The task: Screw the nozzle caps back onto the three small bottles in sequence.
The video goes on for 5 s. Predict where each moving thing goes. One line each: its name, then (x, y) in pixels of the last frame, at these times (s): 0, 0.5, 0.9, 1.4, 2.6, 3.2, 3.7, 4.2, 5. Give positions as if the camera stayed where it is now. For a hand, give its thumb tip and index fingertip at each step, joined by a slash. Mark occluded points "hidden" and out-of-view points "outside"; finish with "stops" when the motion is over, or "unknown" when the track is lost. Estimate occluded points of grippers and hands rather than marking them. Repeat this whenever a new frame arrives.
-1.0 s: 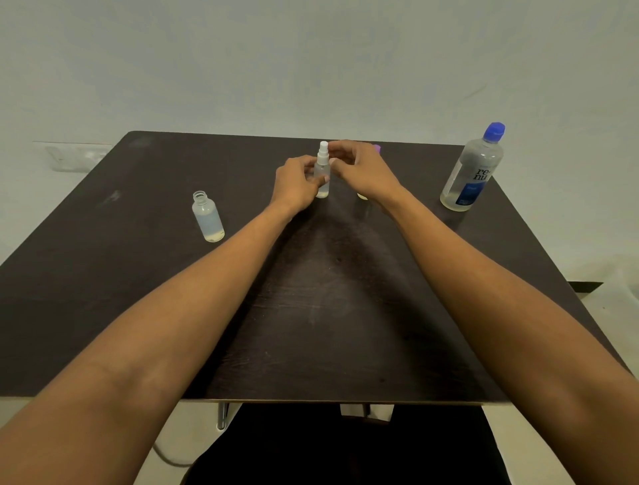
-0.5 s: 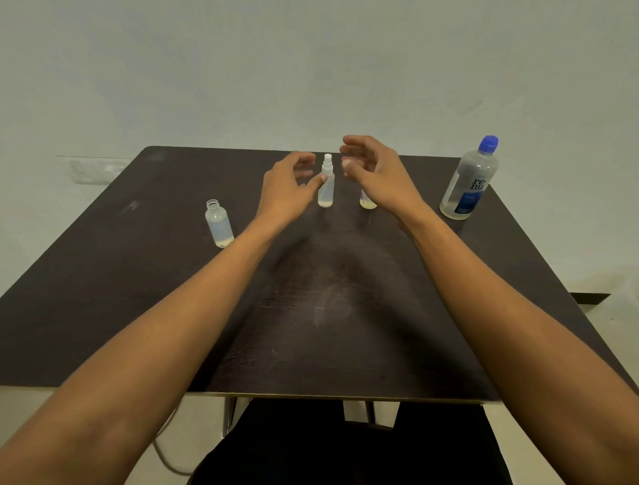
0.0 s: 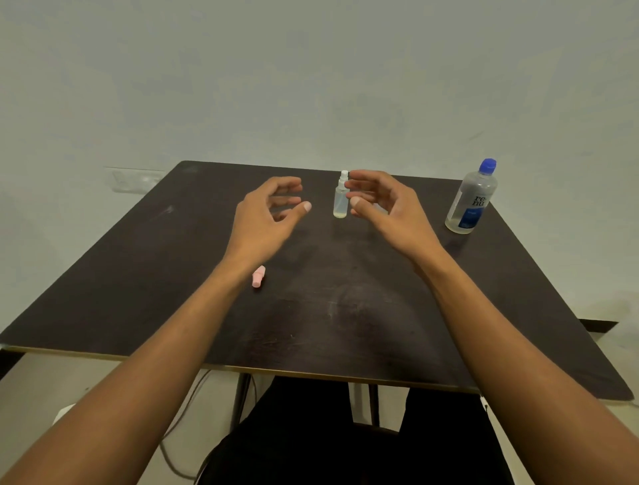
small clear plastic bottle: (246, 227) (246, 227) (246, 227) (269, 217) (350, 224) (359, 226) (363, 225) stops
light pink spray nozzle cap: (259, 276) (259, 276) (256, 279) (294, 188) (361, 186) (367, 187) (369, 188) (375, 185) (375, 190)
left hand: (307, 203)/(300, 180) (246, 226)/(225, 202) (255, 232)/(245, 216) (280, 222)/(270, 205) (363, 227)/(353, 206) (373, 225)/(363, 207) (378, 224)/(367, 207) stops
right hand: (355, 200)/(352, 176) (279, 271)/(252, 262) (267, 276)/(243, 277) (295, 192)/(288, 176) (360, 195)/(358, 178) (357, 202)/(367, 182) (375, 195)/(367, 163) (367, 183)/(369, 172) (378, 197)/(364, 177)

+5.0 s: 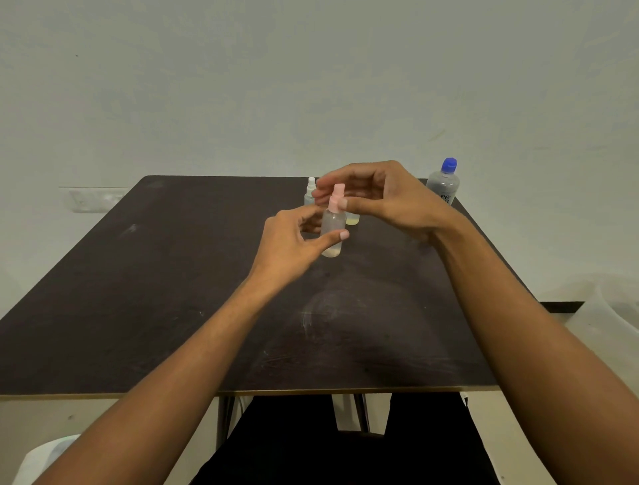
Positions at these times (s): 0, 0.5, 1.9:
small clear plastic bottle: (332, 233) (333, 236) (271, 213)
light pink spray nozzle cap: (337, 197) (338, 198) (272, 191)
left hand: (348, 232)/(337, 213) (348, 234)/(336, 214) (280, 215)/(269, 202)
right hand: (340, 205)/(325, 185) (331, 207)/(324, 188) (324, 207)/(322, 192)

